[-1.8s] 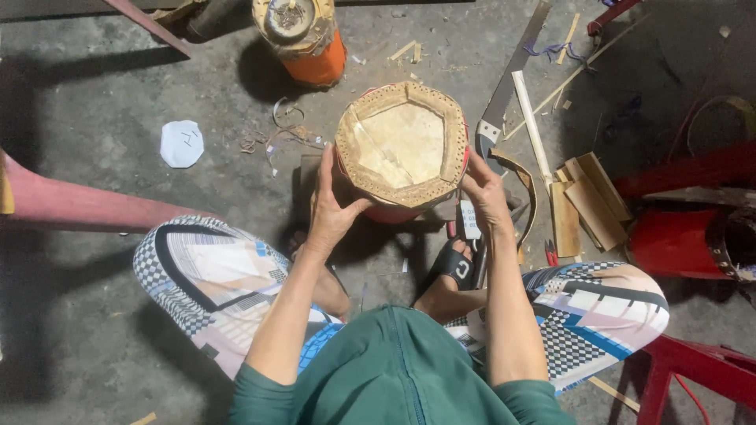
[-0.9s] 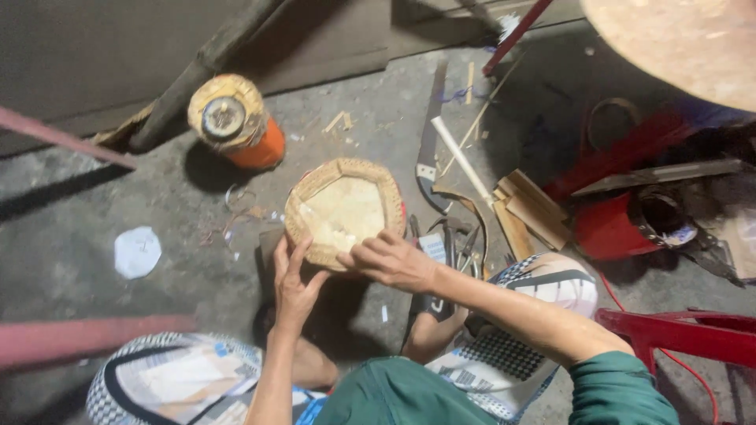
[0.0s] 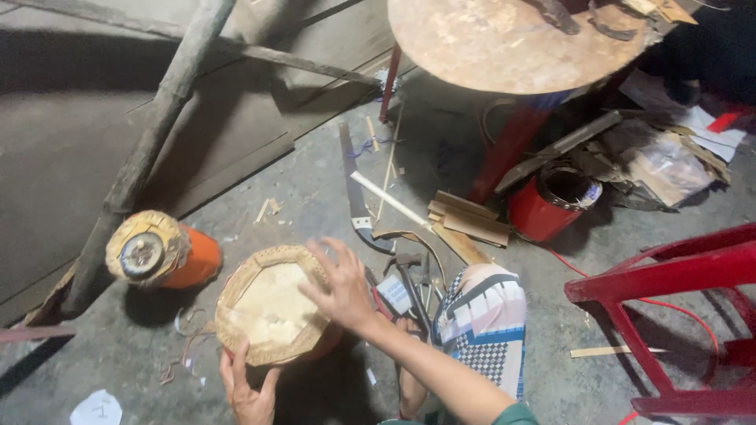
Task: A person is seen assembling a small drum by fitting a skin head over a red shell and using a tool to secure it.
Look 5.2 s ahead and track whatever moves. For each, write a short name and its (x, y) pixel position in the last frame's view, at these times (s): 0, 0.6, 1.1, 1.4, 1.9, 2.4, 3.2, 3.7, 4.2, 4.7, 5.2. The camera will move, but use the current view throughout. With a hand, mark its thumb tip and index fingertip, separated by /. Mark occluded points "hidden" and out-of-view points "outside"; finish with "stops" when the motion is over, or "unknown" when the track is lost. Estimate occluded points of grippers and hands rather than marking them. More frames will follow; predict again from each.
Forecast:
red drum with skin head: (279, 308) (281, 311) (281, 313) (285, 309) (300, 275) (301, 272) (320, 269) (316, 272) (313, 267) stops
left hand: (280, 366)/(246, 343) (279, 360)/(244, 345) (285, 374)/(250, 346) (287, 366)/(244, 346) (309, 307)/(242, 291) (321, 294)/(265, 270) (316, 250)/(309, 230) (316, 254)/(306, 217) (319, 263)/(305, 240) (314, 258)/(304, 236) (317, 258)/(309, 235)
right hand: (299, 291)/(308, 246) (313, 294)/(321, 256) (312, 295)/(322, 259) (318, 290)/(328, 256) (331, 240)/(343, 218) (308, 280)/(302, 262) (348, 255)/(342, 239) (347, 259)/(340, 244) (337, 245)/(328, 234) (329, 238)/(322, 228) (332, 240)/(325, 229)

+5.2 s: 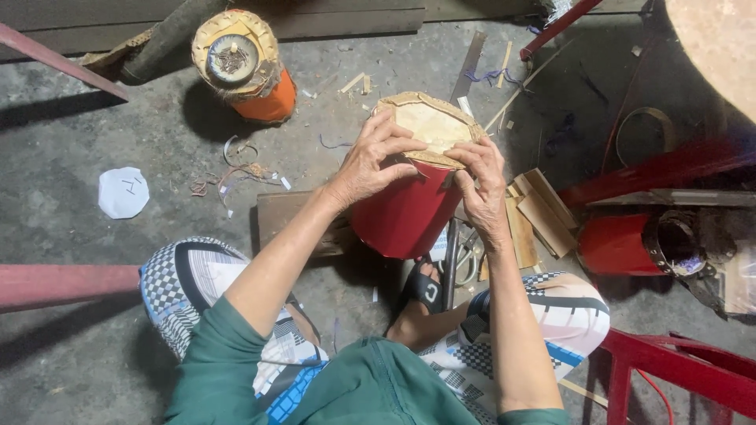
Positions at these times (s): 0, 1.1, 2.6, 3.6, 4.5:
red drum with skin head: (415, 179) (415, 181) (383, 174) (384, 174) (384, 196)
left hand: (419, 176)/(425, 148) (419, 181)/(426, 153) (379, 222)/(376, 196) (378, 229)/(376, 203) (378, 261)/(376, 234)
right hand: (453, 170)/(447, 152) (453, 175)/(447, 156) (407, 214)/(401, 201) (400, 228)/(416, 202) (403, 255)/(416, 231)

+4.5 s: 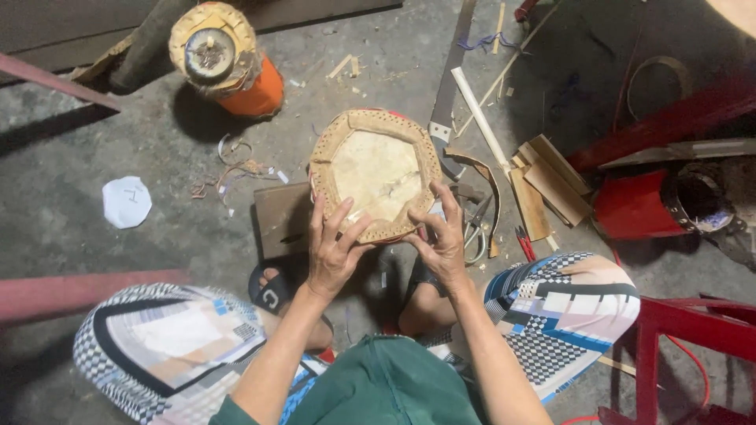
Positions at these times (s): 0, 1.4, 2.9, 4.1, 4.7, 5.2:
red drum with skin head: (374, 178) (374, 159) (366, 143) (362, 178) (358, 206) (364, 203)
left hand: (376, 246)/(370, 218) (376, 221)/(369, 194) (368, 146)/(355, 122) (357, 155)/(312, 127) (355, 155)/(319, 137) (361, 144)/(325, 126)
right hand: (401, 238)/(411, 212) (407, 211)/(411, 188) (390, 138)/(395, 111) (391, 147)/(400, 118) (388, 152)/(396, 137) (399, 139)/(413, 134)

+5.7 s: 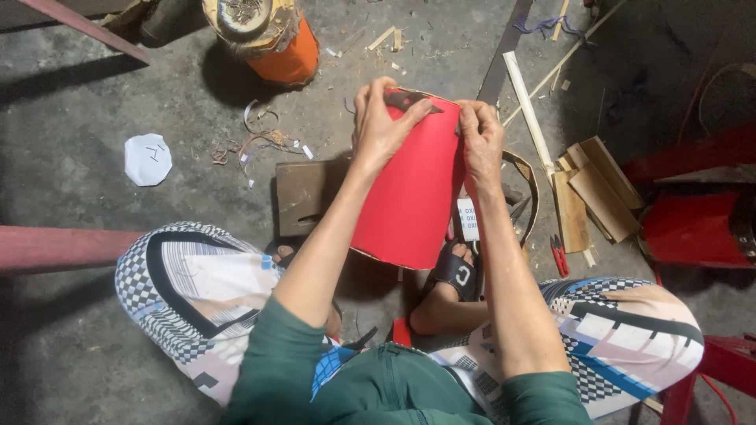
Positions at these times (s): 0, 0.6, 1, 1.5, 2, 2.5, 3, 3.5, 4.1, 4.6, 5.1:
red drum with skin head: (406, 181) (390, 200) (373, 208) (371, 207) (371, 208) (369, 209) (368, 208) (368, 206) (371, 207) (372, 206) (389, 216)
left hand: (434, 106)/(397, 85) (427, 126)/(403, 111) (423, 144)/(442, 147) (443, 193)/(446, 156) (443, 191)/(446, 157) (447, 182)/(445, 157) (439, 177)/(444, 161) (441, 176)/(443, 160) (445, 177)/(444, 158) (456, 185)/(450, 168) (455, 182)/(436, 157)
right hand: (464, 104)/(453, 107) (449, 138)/(446, 146) (447, 158)/(444, 165) (443, 161)/(440, 162) (444, 175)/(444, 162) (445, 174)/(447, 163) (448, 174)/(448, 163) (446, 173)/(446, 163) (471, 158)/(479, 139) (303, 27)/(302, 28) (277, 15)/(271, 2)

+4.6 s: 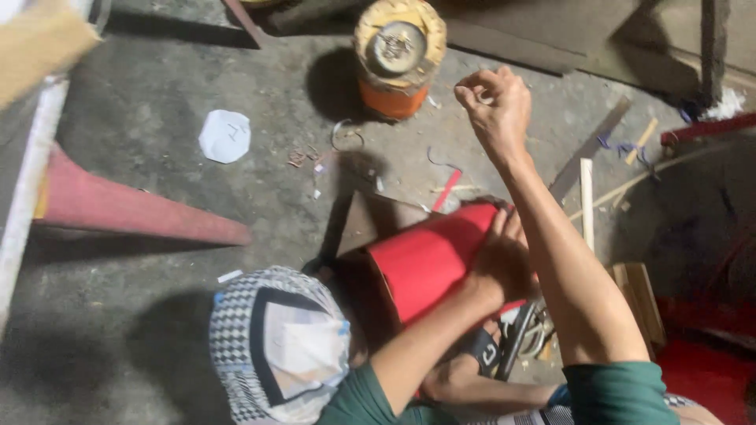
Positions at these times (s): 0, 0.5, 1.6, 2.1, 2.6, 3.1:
red drum with skin head: (443, 262) (451, 275) (453, 272) (448, 261) (462, 274) (461, 275)
small nail: hidden hidden (437, 33) (615, 169) (583, 283) (552, 271)
left hand: (541, 278)/(533, 255) (531, 269)/(521, 239) (546, 277)/(551, 234) (533, 265)/(549, 237) (539, 271)/(549, 257) (541, 269)/(548, 258)
right hand: (461, 90)/(461, 91) (415, 57)/(414, 43) (434, 32)/(437, 25) (618, 172)/(622, 170) (599, 287)/(599, 283) (558, 277)/(561, 278)

